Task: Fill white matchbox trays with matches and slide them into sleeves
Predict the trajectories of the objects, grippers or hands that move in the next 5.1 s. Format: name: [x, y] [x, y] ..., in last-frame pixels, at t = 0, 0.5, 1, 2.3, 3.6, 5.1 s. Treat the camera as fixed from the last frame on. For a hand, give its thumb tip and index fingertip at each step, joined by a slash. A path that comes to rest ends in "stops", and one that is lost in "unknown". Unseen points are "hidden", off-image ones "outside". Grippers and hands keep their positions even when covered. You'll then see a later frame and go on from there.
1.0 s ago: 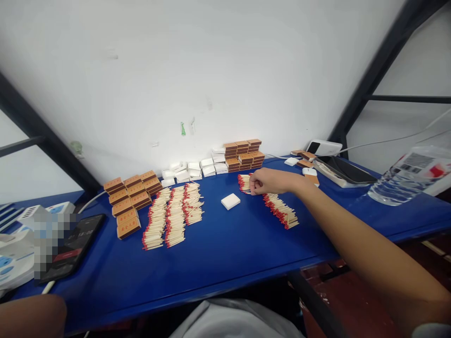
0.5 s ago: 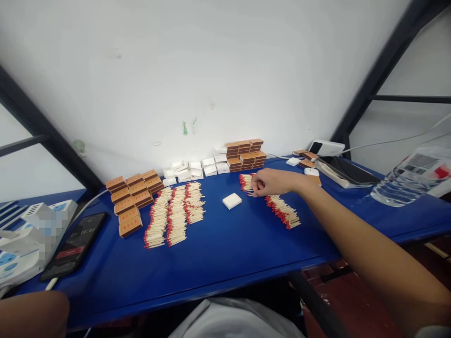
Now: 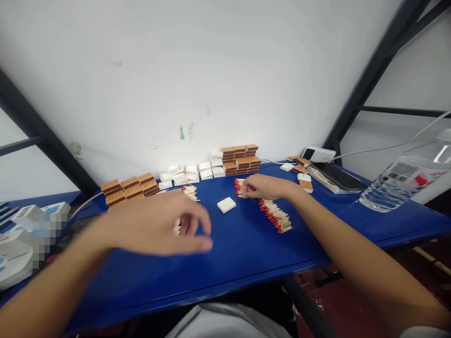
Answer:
red-tipped match: [242, 195] [228, 203] hidden hidden hidden hidden
right hand: [243, 196]/[248, 198] [233, 202]/[234, 206] [249, 191]/[249, 194] [246, 194]/[246, 196] [236, 198]/[240, 199] [245, 195]/[246, 196]

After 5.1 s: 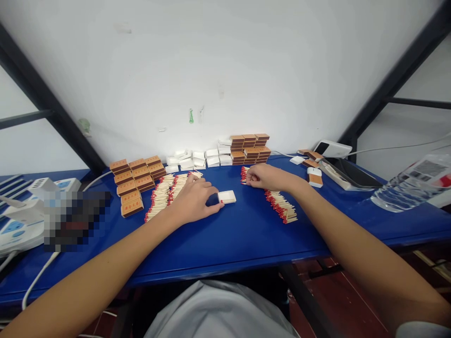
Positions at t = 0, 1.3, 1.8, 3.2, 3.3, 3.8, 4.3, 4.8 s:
right hand: [250, 185]/[251, 186] [251, 181]/[251, 184] [248, 181]/[250, 184] [239, 181]/[241, 186] [249, 177]/[250, 180] [252, 183]/[251, 186] [248, 185]/[251, 187] [246, 188]/[249, 190]

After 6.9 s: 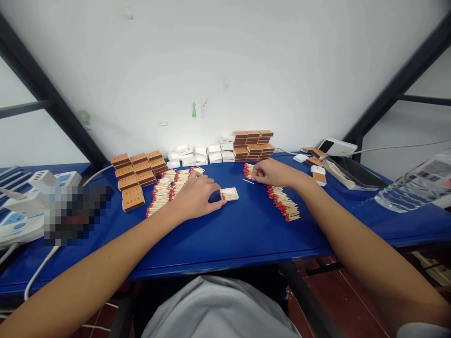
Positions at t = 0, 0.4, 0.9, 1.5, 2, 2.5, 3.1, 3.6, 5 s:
red-tipped match: [248, 181] [248, 181] [246, 181] [228, 194] hidden hidden hidden hidden hidden
red-tipped match: hidden hidden hidden hidden hidden [250, 178] [249, 178] [236, 183] hidden
right hand: [256, 180]/[258, 183] [252, 180]/[258, 182] [249, 182]/[252, 183] [232, 192]/[233, 194] [257, 179]/[256, 181] [252, 178]/[256, 181] [250, 177]/[253, 180] [237, 182]/[242, 185] [254, 176]/[254, 179]

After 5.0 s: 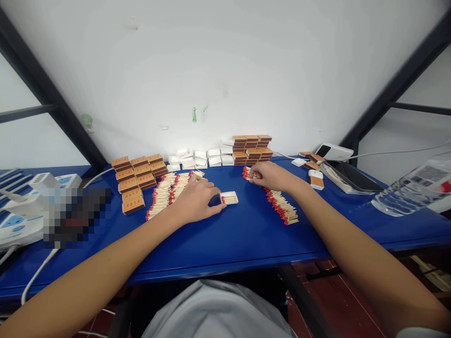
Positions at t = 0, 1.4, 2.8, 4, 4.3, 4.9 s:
red-tipped match: [249, 179] [250, 181] [228, 196] hidden hidden hidden
right hand: [253, 180]/[253, 182] [254, 177]/[253, 180] [231, 195]/[234, 198] [251, 178]/[251, 182] [253, 179]/[253, 182] [255, 176]/[255, 178]

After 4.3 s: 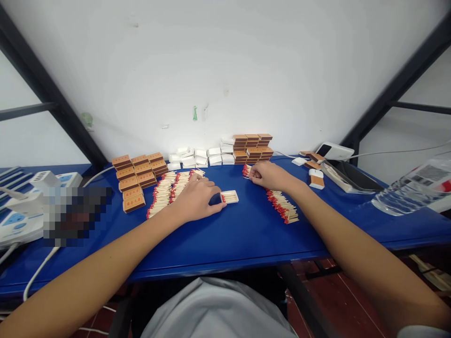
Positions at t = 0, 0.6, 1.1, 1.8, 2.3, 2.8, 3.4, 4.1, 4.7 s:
red-tipped match: hidden hidden [250, 183] [249, 184] [245, 185] [227, 193] hidden hidden hidden
red-tipped match: hidden hidden hidden hidden hidden hidden hidden [248, 180] [230, 190]
right hand: [253, 178]/[254, 181] [255, 175]/[255, 177] [254, 177]/[254, 180] [246, 182]/[253, 183] [240, 185]/[249, 187] [230, 191]/[232, 193] [254, 177]/[253, 179] [251, 178]/[253, 182] [233, 189]/[236, 191]

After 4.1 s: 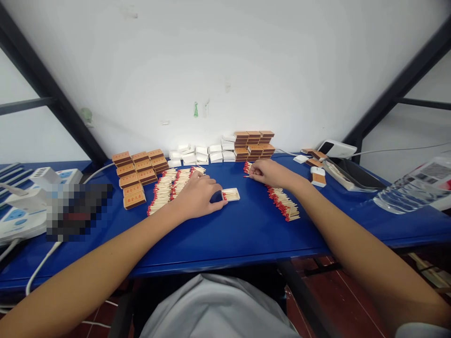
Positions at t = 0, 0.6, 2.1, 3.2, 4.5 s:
red-tipped match: [249, 177] [231, 187] hidden hidden hidden
right hand: [252, 176]/[255, 179] [234, 186]/[237, 189] [254, 173]/[254, 177] [248, 177]/[255, 180] [248, 176]/[252, 179]

